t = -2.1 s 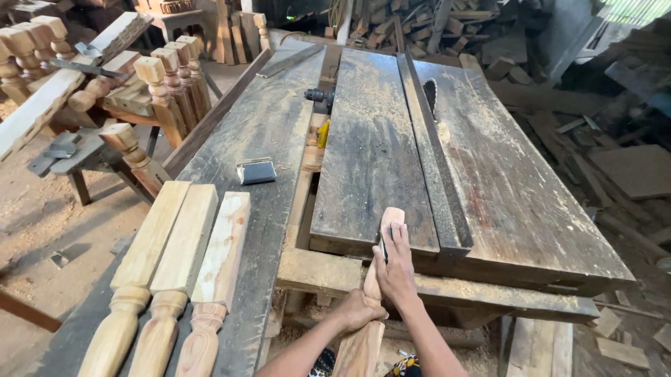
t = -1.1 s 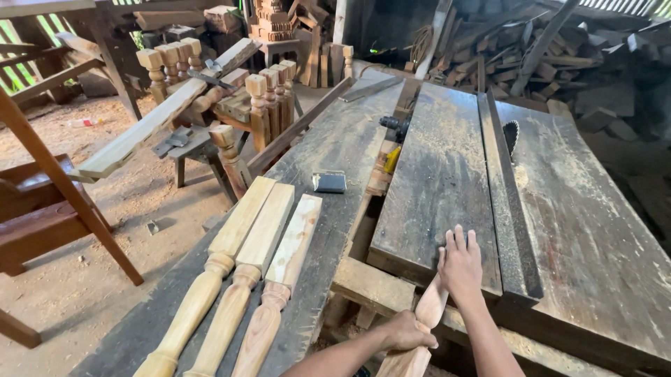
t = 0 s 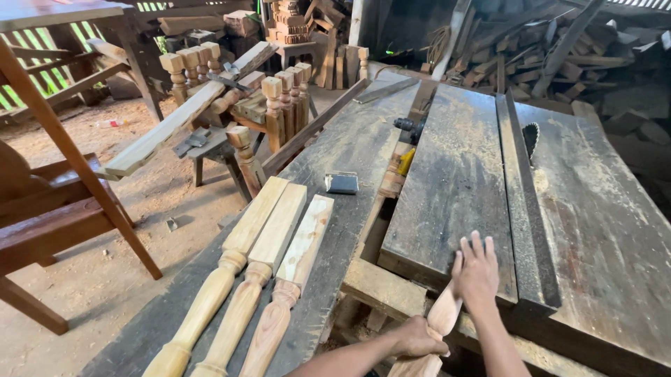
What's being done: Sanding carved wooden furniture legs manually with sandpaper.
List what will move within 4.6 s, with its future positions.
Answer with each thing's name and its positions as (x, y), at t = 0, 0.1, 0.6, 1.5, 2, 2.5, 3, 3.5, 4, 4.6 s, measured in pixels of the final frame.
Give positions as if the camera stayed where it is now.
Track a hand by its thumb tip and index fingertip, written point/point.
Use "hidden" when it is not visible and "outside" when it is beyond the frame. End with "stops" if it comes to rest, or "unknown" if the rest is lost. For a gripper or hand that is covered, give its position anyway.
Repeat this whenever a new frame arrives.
small dark piece of sandpaper: hidden hidden hidden hidden (475, 256) (467, 260) (456, 277) (463, 271) (457, 262) (450, 252)
left hand: (441, 354)/(432, 346) (442, 355)/(430, 346) (443, 354)/(432, 348) (441, 352)/(433, 350) (445, 354)/(435, 349) (442, 353)/(434, 342) (440, 351)/(433, 351) (440, 349)/(432, 347) (444, 348)/(430, 337) (440, 342)/(427, 316)
right hand: (455, 254)/(465, 239) (463, 250)/(468, 237) (457, 265)/(462, 248) (463, 260)/(468, 244) (469, 253)/(475, 238) (459, 258)/(469, 239) (445, 277)/(459, 259) (455, 271)/(468, 252) (456, 257)/(463, 238) (447, 254)/(457, 235)

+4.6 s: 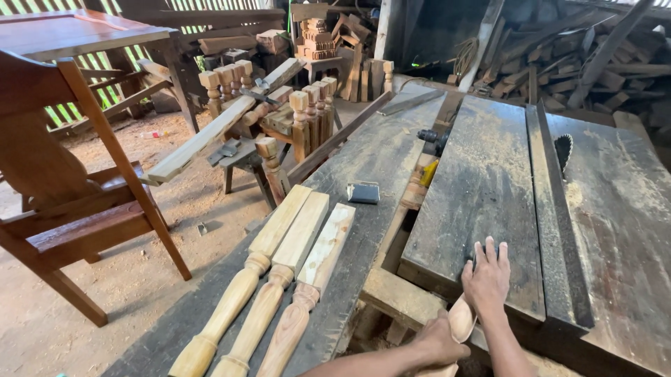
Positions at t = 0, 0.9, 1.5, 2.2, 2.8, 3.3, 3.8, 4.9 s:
turned wooden furniture leg: (460, 323) (456, 323) (456, 323) (456, 323) (453, 322) (448, 327) (444, 328) (437, 330)
left hand: (460, 353)/(447, 326) (452, 354)/(443, 325) (451, 353)/(443, 322) (449, 352)/(441, 327) (448, 352)/(439, 321) (450, 353)/(438, 325) (446, 358)/(435, 329) (444, 355)/(432, 320)

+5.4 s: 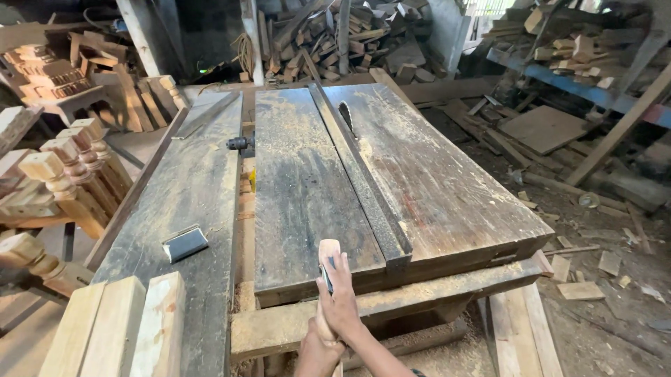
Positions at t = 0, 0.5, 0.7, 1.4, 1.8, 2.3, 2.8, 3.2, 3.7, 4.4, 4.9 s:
small dark piece of sandpaper: (326, 276) (325, 270) (325, 277) (326, 257) (330, 262) (316, 244) (315, 247) (329, 266) (325, 256) (323, 268) (326, 238)
right hand: (320, 277)/(323, 254) (319, 276)/(320, 254) (320, 283)/(320, 260) (317, 271)/(317, 247) (314, 278)/(316, 254) (316, 252)/(317, 232) (315, 256)/(315, 236) (315, 284)/(315, 261) (320, 259)/(321, 239) (315, 276)/(315, 254) (318, 241)/(318, 226)

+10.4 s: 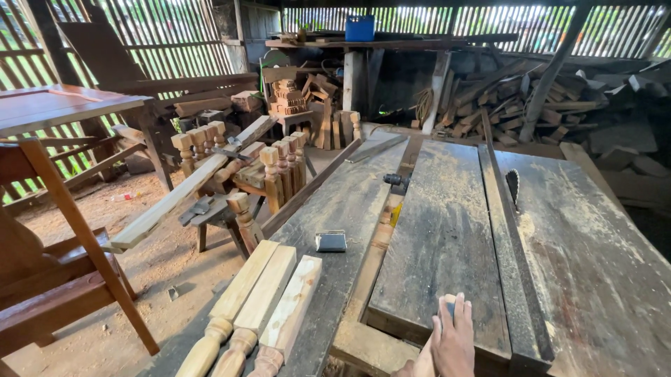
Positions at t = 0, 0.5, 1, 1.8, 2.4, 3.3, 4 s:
right hand: (434, 323)/(442, 301) (437, 319)/(445, 296) (435, 313)/(442, 290) (440, 298)/(449, 279) (439, 303)/(447, 285) (436, 320)/(441, 300) (438, 328)/(442, 308)

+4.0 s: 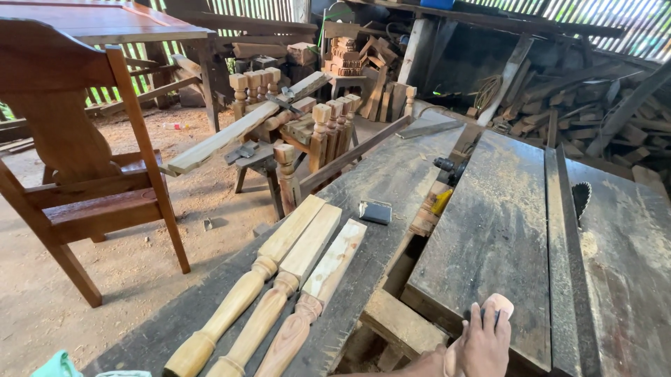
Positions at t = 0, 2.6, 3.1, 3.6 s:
right hand: (468, 321)/(477, 304) (482, 297)/(490, 289) (479, 303)/(495, 285) (463, 312)/(482, 291)

